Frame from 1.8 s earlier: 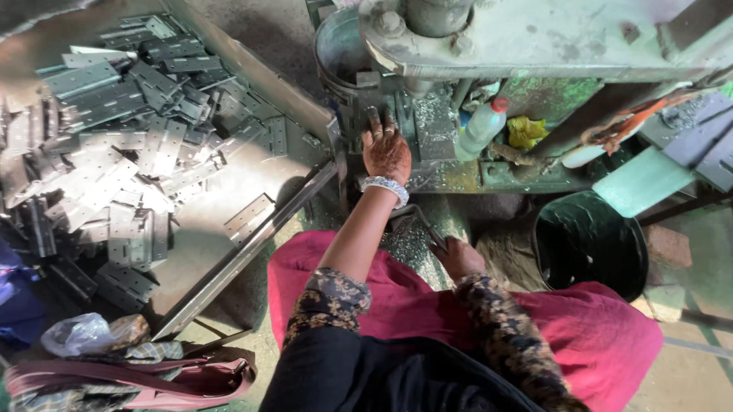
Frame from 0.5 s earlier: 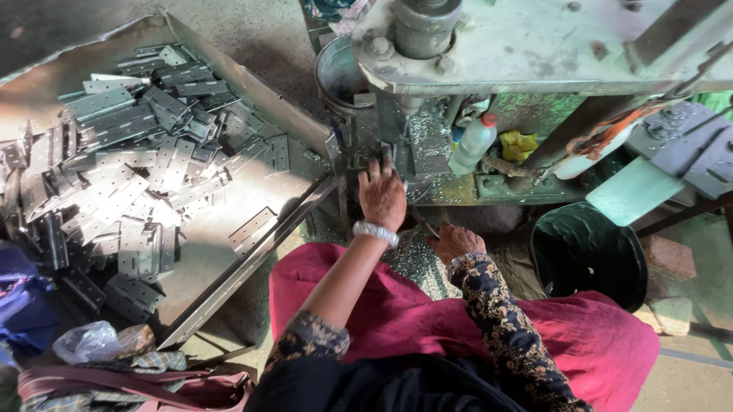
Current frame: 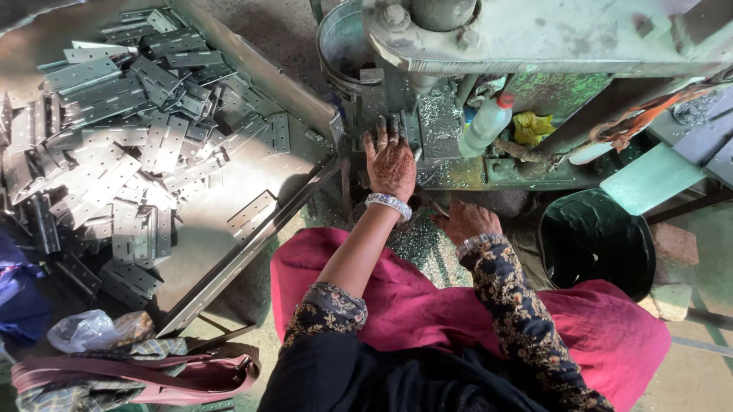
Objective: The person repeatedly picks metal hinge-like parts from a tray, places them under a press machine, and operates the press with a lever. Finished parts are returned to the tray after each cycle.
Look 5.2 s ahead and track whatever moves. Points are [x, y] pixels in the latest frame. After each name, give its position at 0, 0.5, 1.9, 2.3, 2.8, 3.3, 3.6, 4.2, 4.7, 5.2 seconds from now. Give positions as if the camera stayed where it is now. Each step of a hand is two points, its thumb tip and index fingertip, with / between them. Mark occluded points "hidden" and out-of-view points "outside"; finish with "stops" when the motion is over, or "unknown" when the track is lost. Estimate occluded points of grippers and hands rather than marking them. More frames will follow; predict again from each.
bent metal press lever: [436, 207] [433, 222] [436, 209] [436, 210] [440, 217] [430, 219] [429, 220] [436, 215] [439, 204] [434, 220]
steel hinge: [403, 128] [400, 117] [400, 94] [400, 94] [400, 94] [400, 94] [400, 94] hidden hidden hidden
steel hinge: [252, 214] [252, 214] [257, 195] [238, 211] [407, 140] [399, 134] [399, 115] [401, 107] [397, 95] [399, 92]
left hand: [417, 149]/[398, 126] [411, 142]/[400, 131] [249, 214]/[237, 202] [230, 214]/[227, 202] [425, 179]/[418, 161] [411, 153]/[398, 138] [411, 142]/[403, 130] [405, 138]/[400, 123] [404, 122]/[399, 108] [407, 122]/[402, 112]
right hand: [434, 220]/[456, 218] [433, 236]/[451, 240] [435, 224]/[457, 222] [433, 225]/[454, 224] [434, 228]/[452, 225] [433, 238]/[451, 241] [436, 230]/[454, 234] [437, 233]/[455, 232] [438, 223]/[459, 225] [433, 229]/[449, 229]

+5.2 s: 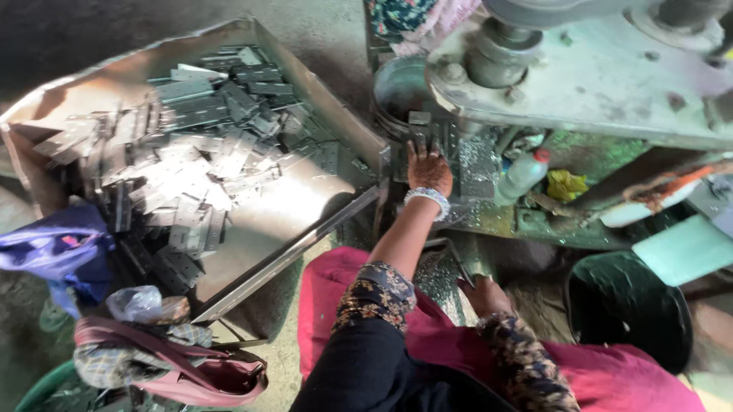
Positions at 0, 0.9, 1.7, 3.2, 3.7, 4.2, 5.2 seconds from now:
bent metal press lever: [458, 263] [466, 248] [467, 248] [459, 224] [457, 220] [465, 245] [467, 246]
steel hinge: [329, 157] [329, 157] [329, 157] [329, 157] [319, 156] [333, 184] [444, 171]
left hand: [444, 167]/[440, 158] [457, 190]/[452, 192] [451, 182]/[441, 169] [401, 181]/[395, 174] [336, 170]/[327, 167] [323, 185]/[323, 179] [454, 198]/[441, 194]
right hand: [457, 271]/[472, 274] [464, 264]/[483, 252] [466, 267]/[486, 271] [474, 233]/[491, 230] [475, 229]/[490, 229] [471, 262]/[493, 249] [469, 260]/[486, 254]

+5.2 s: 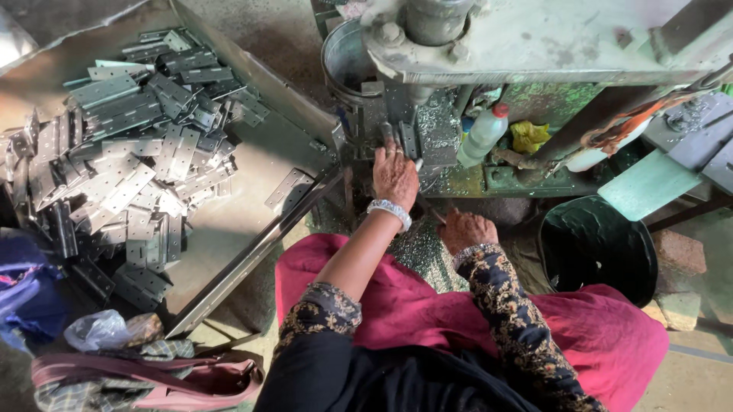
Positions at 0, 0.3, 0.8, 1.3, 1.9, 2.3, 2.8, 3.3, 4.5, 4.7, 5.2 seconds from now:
steel hinge: [401, 140] [401, 135] [377, 115] hidden hidden hidden hidden hidden hidden hidden hidden
steel hinge: [290, 190] [290, 190] [290, 190] [301, 185] [291, 178] [287, 174] [294, 181] [289, 172] [398, 157] [377, 137] [411, 151]
left hand: [414, 166]/[402, 164] [410, 158]/[395, 147] [386, 132]/[380, 109] [310, 185]/[300, 173] [293, 194]/[278, 171] [295, 197]/[284, 168] [290, 193]/[281, 177] [291, 171]/[275, 170] [396, 180]/[409, 152] [380, 167]/[389, 141] [420, 182]/[424, 156]
right hand: [438, 227]/[454, 218] [435, 242]/[454, 242] [438, 226]/[456, 223] [440, 224]/[458, 221] [443, 224]/[459, 222] [444, 226]/[461, 224] [436, 223]/[455, 222] [440, 232]/[458, 229] stops

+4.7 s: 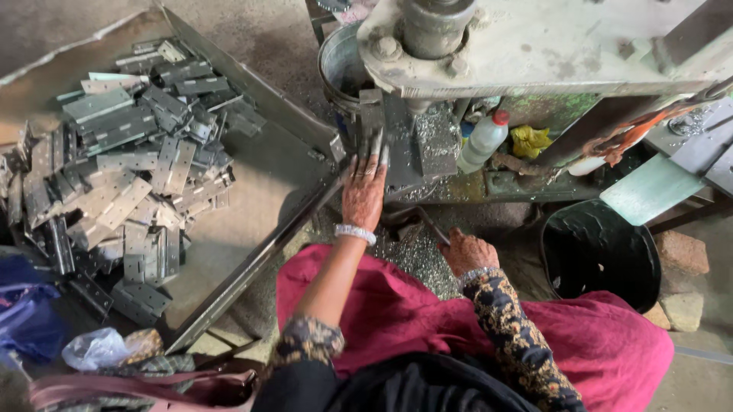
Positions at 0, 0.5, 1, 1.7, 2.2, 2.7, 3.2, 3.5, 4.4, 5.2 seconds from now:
bent metal press lever: [433, 225] [436, 229] [434, 223] [434, 230] [432, 236] [431, 235] [422, 212] [424, 213] [431, 231] [430, 232]
steel hinge: [372, 149] [407, 163] [403, 152] [402, 137] [397, 125] [389, 117] hidden hidden hidden hidden
steel hinge: hidden hidden hidden hidden hidden hidden [390, 185] [399, 151] [396, 143] [397, 136]
left hand: [376, 179]/[384, 153] [417, 193]/[421, 167] [416, 176]/[399, 161] [414, 160]/[398, 142] [404, 152]/[396, 133] [401, 143]/[397, 125] [396, 197]/[397, 174] [412, 164]/[400, 154] [410, 161]/[392, 145] [412, 155]/[398, 145]
right hand: [439, 246]/[454, 238] [439, 244]/[453, 238] [440, 235]/[455, 230] [437, 249]/[449, 250] [435, 256]/[450, 257] [432, 257]/[446, 258] [437, 235]/[443, 229] [438, 234]/[443, 230] [437, 258]/[453, 253] [436, 247]/[455, 249]

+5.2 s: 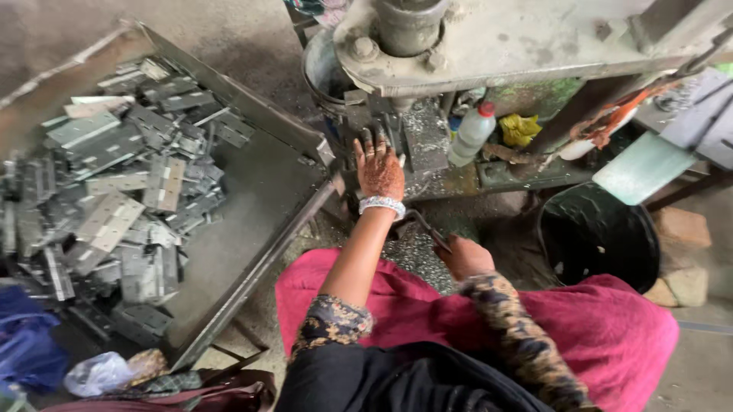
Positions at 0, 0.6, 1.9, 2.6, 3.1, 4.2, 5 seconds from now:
bent metal press lever: [427, 228] [426, 224] [436, 229] [430, 212] [430, 212] [432, 218] [429, 222]
steel hinge: [386, 135] [384, 129] [377, 131] [383, 113] stops
steel hinge: hidden hidden hidden [176, 258] [209, 234] [230, 208] [288, 188]
left hand: [402, 153]/[387, 144] [392, 163]/[388, 147] [385, 148]/[390, 150] [193, 260]/[149, 279] [214, 241]/[178, 250] [245, 216]/[234, 207] [277, 196]/[276, 195]
right hand: [434, 242]/[453, 242] [431, 241]/[448, 241] [444, 251]/[454, 248] [448, 230]/[462, 217] [449, 229]/[461, 213] [448, 241]/[459, 228] [442, 237]/[455, 231]

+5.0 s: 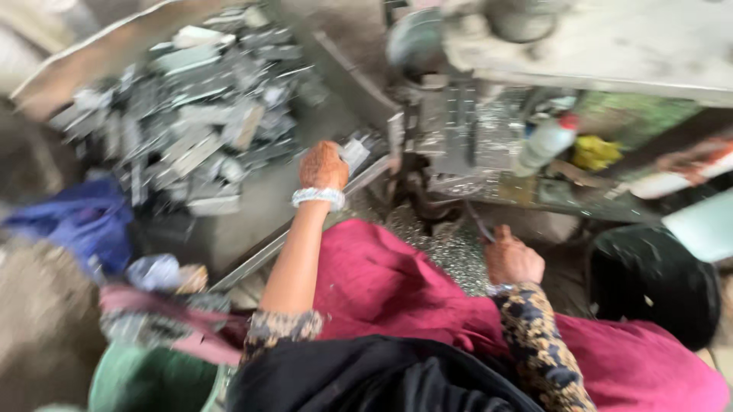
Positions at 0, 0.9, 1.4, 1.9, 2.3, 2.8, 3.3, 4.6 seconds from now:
steel hinge: [349, 154] [459, 139] [457, 131] [459, 114] [457, 107] hidden hidden hidden
steel hinge: hidden hidden hidden hidden hidden [477, 138] [457, 147] [459, 119]
left hand: [338, 160]/[337, 159] [471, 156]/[452, 130] [463, 158]/[458, 141] [459, 142]/[455, 123] [462, 132]/[458, 118] [473, 159]/[481, 140] [468, 168]/[455, 146] [466, 149]/[460, 140]
right hand: [487, 239]/[502, 236] [477, 251]/[492, 255] [476, 251]/[492, 257] [474, 252]/[492, 256] [471, 252]/[487, 259] [495, 232]/[503, 213] [496, 222]/[504, 215] [474, 251]/[491, 253]

